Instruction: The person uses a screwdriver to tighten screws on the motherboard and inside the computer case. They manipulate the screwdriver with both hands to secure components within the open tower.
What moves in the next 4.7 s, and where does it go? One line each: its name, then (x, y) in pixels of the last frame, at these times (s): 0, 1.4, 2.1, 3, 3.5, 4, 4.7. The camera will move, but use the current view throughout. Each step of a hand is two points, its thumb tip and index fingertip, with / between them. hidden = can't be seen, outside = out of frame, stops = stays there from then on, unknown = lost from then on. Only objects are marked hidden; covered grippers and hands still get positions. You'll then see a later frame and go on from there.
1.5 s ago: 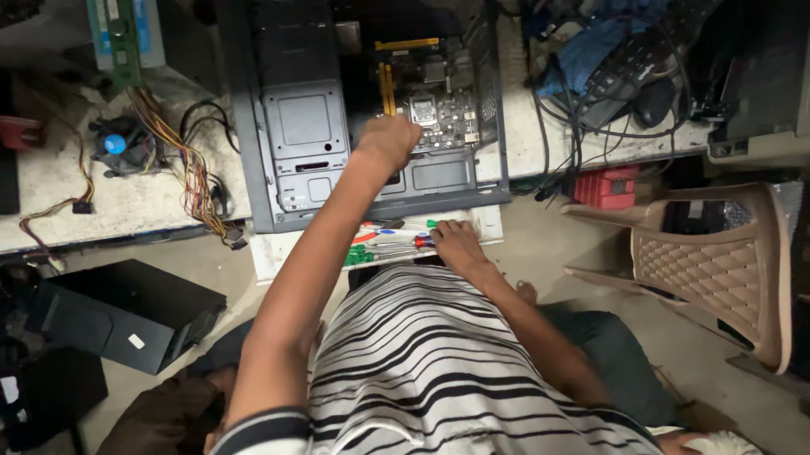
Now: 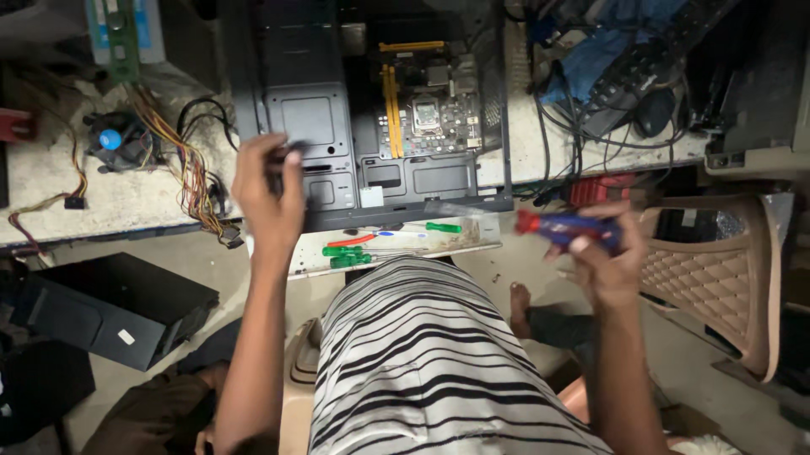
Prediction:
blue and red screwdriver: (551, 226) (409, 144) (386, 141) stops
left hand: (296, 153)/(286, 139) (275, 175)/(256, 162) (275, 174)/(256, 163) (271, 172)/(258, 163) (270, 171)/(257, 163) (271, 172)/(257, 162) (275, 171)/(261, 157)
right hand: (573, 238)/(584, 216) (417, 155)/(419, 126) (387, 157)/(376, 120) (404, 152)/(385, 124) (409, 149)/(395, 117) (406, 148)/(396, 118) (397, 153)/(392, 115)

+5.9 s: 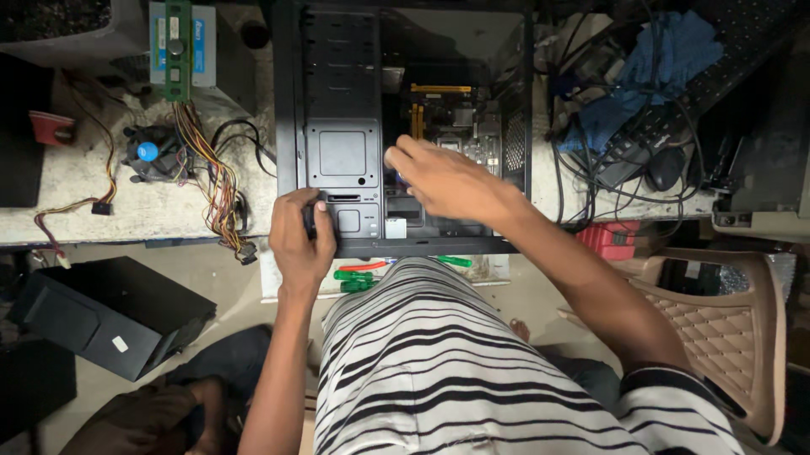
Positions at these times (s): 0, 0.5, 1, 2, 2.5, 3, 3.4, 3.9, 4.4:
blue and red screwdriver: (400, 176) (400, 172) (427, 157) (410, 177) stops
left hand: (318, 203)/(314, 194) (320, 204)/(315, 194) (338, 193)/(338, 180) (407, 185)/(400, 179) (413, 189)/(403, 166) (411, 189)/(406, 165) (412, 188)/(408, 163) (411, 188)/(403, 167) (413, 189)/(401, 166)
right hand: (412, 193)/(401, 168) (402, 184)/(402, 156) (425, 159)/(440, 133) (410, 191)/(413, 154) (411, 191)/(410, 153) (406, 183)/(417, 149) (406, 188)/(424, 154) (407, 186)/(414, 146) (412, 188)/(412, 152)

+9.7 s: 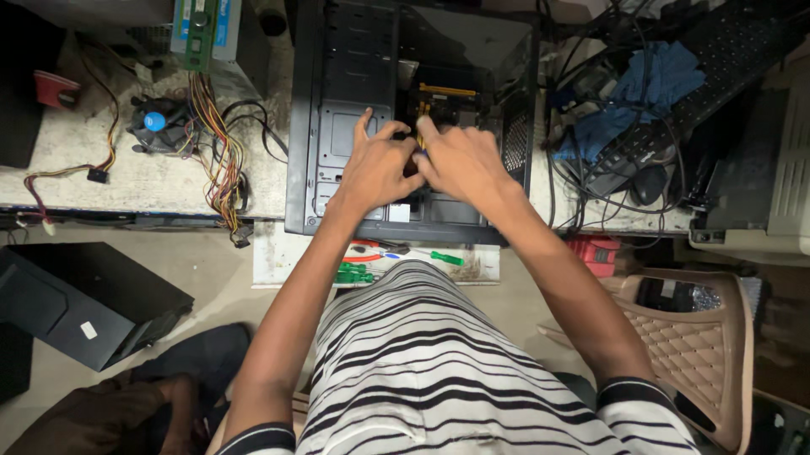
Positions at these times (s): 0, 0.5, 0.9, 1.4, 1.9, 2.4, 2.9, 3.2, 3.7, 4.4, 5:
blue and red screwdriver: (419, 154) (417, 157) (417, 157) (418, 157) (423, 154) (447, 149) (537, 154) (547, 168) (548, 173) (562, 171) (497, 162)
left hand: (421, 176)/(410, 159) (414, 175)/(406, 157) (415, 175)/(408, 153) (413, 175)/(407, 154) (416, 174)/(413, 152) (403, 166)/(413, 148) (403, 153)/(408, 133) (423, 163)/(424, 132) (431, 160)/(434, 150) (418, 174)/(420, 171) (292, 254)/(291, 249)
right hand: (423, 159)/(432, 132) (415, 171)/(418, 139) (414, 168)/(423, 139) (418, 175)/(418, 142) (419, 163)/(432, 143) (445, 147)/(465, 130) (570, 151)/(581, 146) (594, 168)/(600, 166) (596, 171)/(604, 168) (612, 174)/(615, 171) (526, 167)/(536, 168)

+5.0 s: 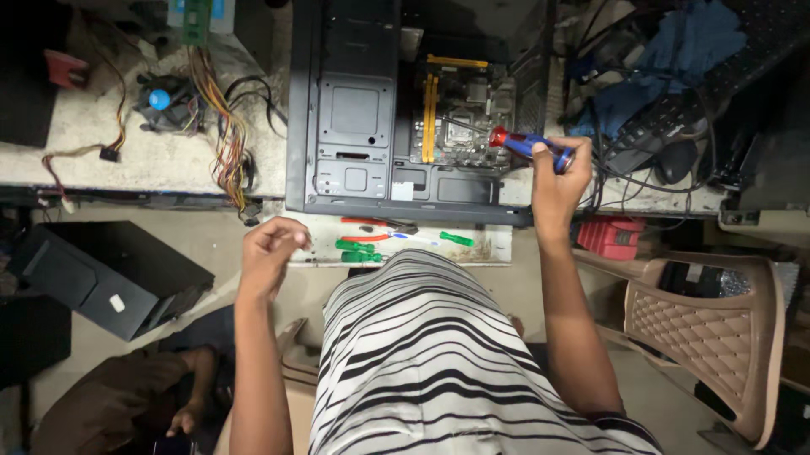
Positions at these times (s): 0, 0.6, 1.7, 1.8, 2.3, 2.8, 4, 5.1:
blue and red screwdriver: (510, 140) (511, 144) (521, 158) (521, 157) (520, 158) (520, 158) (515, 153) (515, 153)
left hand: (302, 237)/(302, 232) (310, 259)/(309, 253) (271, 177)/(257, 165) (298, 166)/(283, 150) (356, 165)/(343, 142) stops
right hand: (541, 145)/(552, 145) (534, 148)/(551, 147) (524, 150)/(548, 144) (524, 152)/(548, 147) (517, 152)/(541, 145) (517, 154)/(541, 147) (510, 164)/(530, 141) (510, 155)/(533, 142)

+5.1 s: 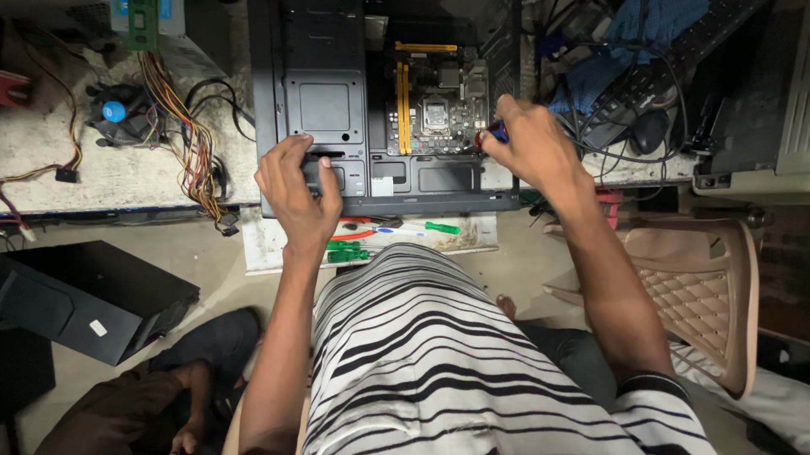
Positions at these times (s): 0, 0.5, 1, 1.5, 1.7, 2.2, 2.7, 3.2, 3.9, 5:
left hand: (323, 162)/(308, 140) (323, 162)/(308, 140) (322, 160)/(307, 139) (322, 161)/(307, 139) (322, 161)/(307, 139) (430, 149)/(429, 125) (484, 144)/(493, 121) (486, 141)/(492, 121) (482, 143)/(486, 129) (483, 146)/(483, 132)
right hand: (486, 137)/(508, 122) (485, 136)/(509, 123) (484, 137)/(508, 124) (483, 136)/(508, 123) (475, 126)/(507, 116) (487, 127)/(508, 110) (484, 124)/(498, 96) (482, 124)/(514, 103) (483, 129)/(516, 106) (486, 128)/(520, 110)

